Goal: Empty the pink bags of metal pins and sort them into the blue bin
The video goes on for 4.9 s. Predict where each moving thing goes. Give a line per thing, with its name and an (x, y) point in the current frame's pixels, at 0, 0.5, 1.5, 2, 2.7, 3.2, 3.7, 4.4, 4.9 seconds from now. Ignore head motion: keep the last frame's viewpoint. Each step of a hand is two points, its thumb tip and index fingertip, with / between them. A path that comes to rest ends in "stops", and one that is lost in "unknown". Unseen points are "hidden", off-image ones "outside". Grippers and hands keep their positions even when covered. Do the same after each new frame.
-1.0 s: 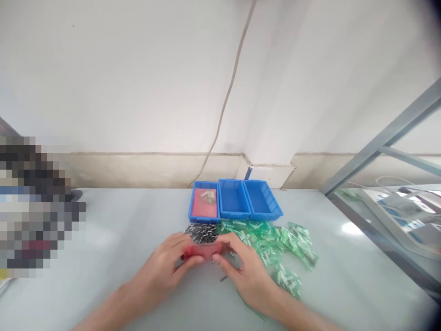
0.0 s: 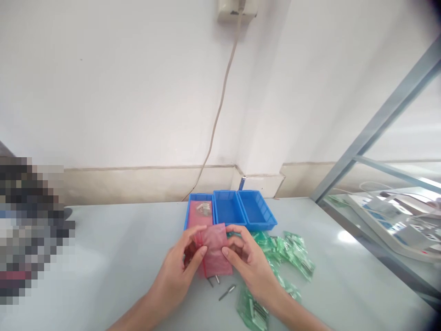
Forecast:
pink plastic bag: (214, 250) (214, 250) (215, 256) (214, 256) (219, 258) (217, 261) (216, 247) (214, 249) (219, 262)
left hand: (203, 246)/(204, 230) (209, 251)/(209, 237) (211, 254)/(212, 246) (211, 254)/(212, 244) (195, 255)/(215, 244) (202, 250)/(209, 249) (198, 255)/(196, 227) (207, 251)/(208, 257) (204, 259)/(208, 267)
right hand: (225, 245)/(225, 233) (224, 244)/(222, 233) (220, 253)/(219, 241) (223, 251)/(221, 241) (226, 250)/(221, 240) (229, 245)/(220, 250) (226, 245)/(226, 247) (226, 248)/(222, 249) (228, 245)/(229, 243)

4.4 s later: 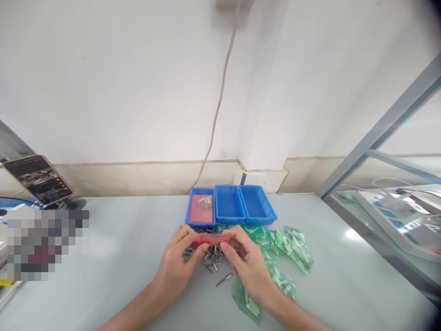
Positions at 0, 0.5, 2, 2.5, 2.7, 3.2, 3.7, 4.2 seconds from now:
pink plastic bag: (212, 240) (215, 252) (200, 209) stops
pile of metal pins: (214, 257) (214, 257) (214, 257) (214, 257) (214, 257) (214, 257) (214, 257) (203, 259)
left hand: (205, 242)/(206, 247) (201, 249)/(206, 256) (195, 226)/(198, 213) (197, 231)/(199, 211) (198, 231)/(200, 211) (197, 231)/(203, 213) (197, 233)/(203, 225) (214, 266)/(214, 240)
right hand: (223, 240)/(220, 241) (225, 237)/(226, 235) (228, 236)/(225, 226) (226, 245)/(218, 239) (227, 244)/(220, 235) (224, 246)/(219, 230) (222, 248)/(215, 236) (222, 245)/(215, 236)

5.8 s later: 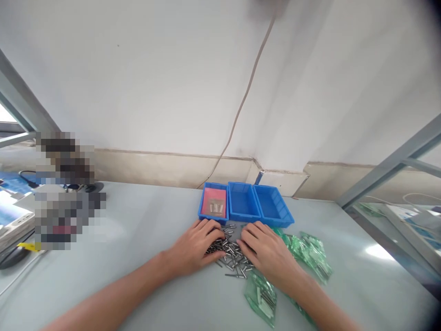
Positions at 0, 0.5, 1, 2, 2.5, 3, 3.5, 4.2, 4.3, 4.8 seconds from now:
left hand: (225, 254)/(224, 241) (224, 251)/(226, 236) (224, 242)/(226, 225) (221, 240)/(227, 225) (224, 256)/(229, 244) (230, 265)/(231, 242) (226, 257)/(225, 244) (223, 248)/(219, 247) (224, 247)/(219, 247) (220, 245)/(216, 252)
right hand: (241, 239)/(244, 246) (246, 230)/(243, 224) (242, 232)/(236, 214) (241, 238)/(235, 232) (228, 255)/(228, 243) (233, 244)/(235, 244) (232, 246)/(232, 247) (235, 241)/(233, 247) (236, 241)/(234, 246) (237, 242)/(232, 243)

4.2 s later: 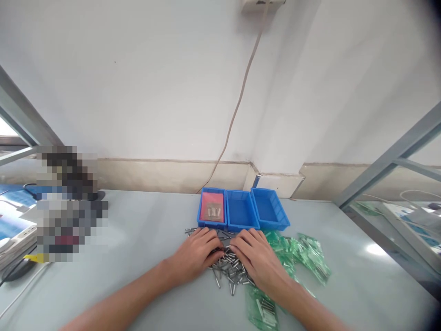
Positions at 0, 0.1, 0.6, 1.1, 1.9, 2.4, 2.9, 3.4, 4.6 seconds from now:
metal pin: hidden hidden (231, 246) (236, 241) (235, 233) (234, 233) (246, 225) (256, 216) (249, 227)
left hand: (222, 252)/(219, 252) (223, 252)/(219, 252) (219, 249)/(215, 256) (221, 250)/(218, 256) (225, 255)/(229, 241) (226, 258)/(230, 241) (221, 251)/(230, 234) (217, 242)/(228, 229) (200, 227)/(200, 230)
right hand: (234, 245)/(232, 251) (234, 245)/(232, 250) (235, 247)/(230, 247) (240, 242)/(232, 241) (241, 235)/(237, 240) (244, 236)/(234, 236) (256, 227)/(245, 227) (265, 216)/(256, 221) (254, 231)/(245, 231)

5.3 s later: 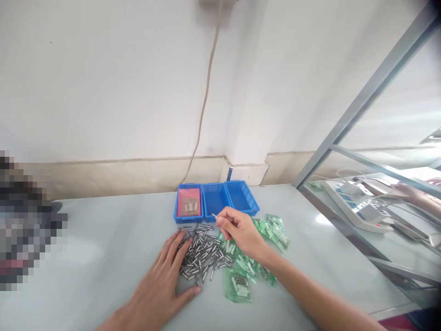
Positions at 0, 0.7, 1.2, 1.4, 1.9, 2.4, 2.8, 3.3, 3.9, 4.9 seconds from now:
pile of metal pins: (203, 256) (209, 254) (209, 250) stops
metal pin: (215, 217) (213, 218) (223, 208) (223, 209) (216, 217) (222, 210) (214, 222) (221, 210) (219, 212) (211, 207)
left hand: (195, 282)/(191, 240) (210, 284)/(217, 239) (208, 273)/(215, 241) (208, 270)/(214, 242) (208, 269)/(215, 241) (207, 265)/(214, 242) (207, 265)/(214, 242) (207, 265)/(214, 242) (207, 265)/(213, 242) (204, 254)/(207, 238)
right hand: (216, 216)/(219, 227) (212, 220)/(217, 221) (224, 211)/(219, 214) (223, 212)/(220, 214) (218, 218)/(216, 222) (222, 213)/(222, 217) (216, 222)/(222, 226) (223, 213)/(218, 219) (221, 213)/(224, 225) (212, 233)/(211, 239)

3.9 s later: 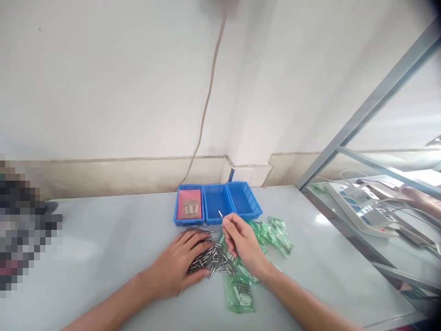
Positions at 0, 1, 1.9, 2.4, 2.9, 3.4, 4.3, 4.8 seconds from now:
metal pin: (221, 215) (213, 210) stops
metal pin: hidden hidden (215, 226) (220, 219) (217, 225) (216, 221) (228, 219) (226, 215)
left hand: (208, 271)/(215, 247) (205, 259)/(208, 242) stops
right hand: (223, 218)/(226, 230) (214, 237)/(212, 243) (218, 227)/(223, 230) (222, 221)/(220, 227) (214, 226)/(221, 229) (216, 222)/(216, 226) (222, 220)/(227, 223) (227, 216)/(224, 216)

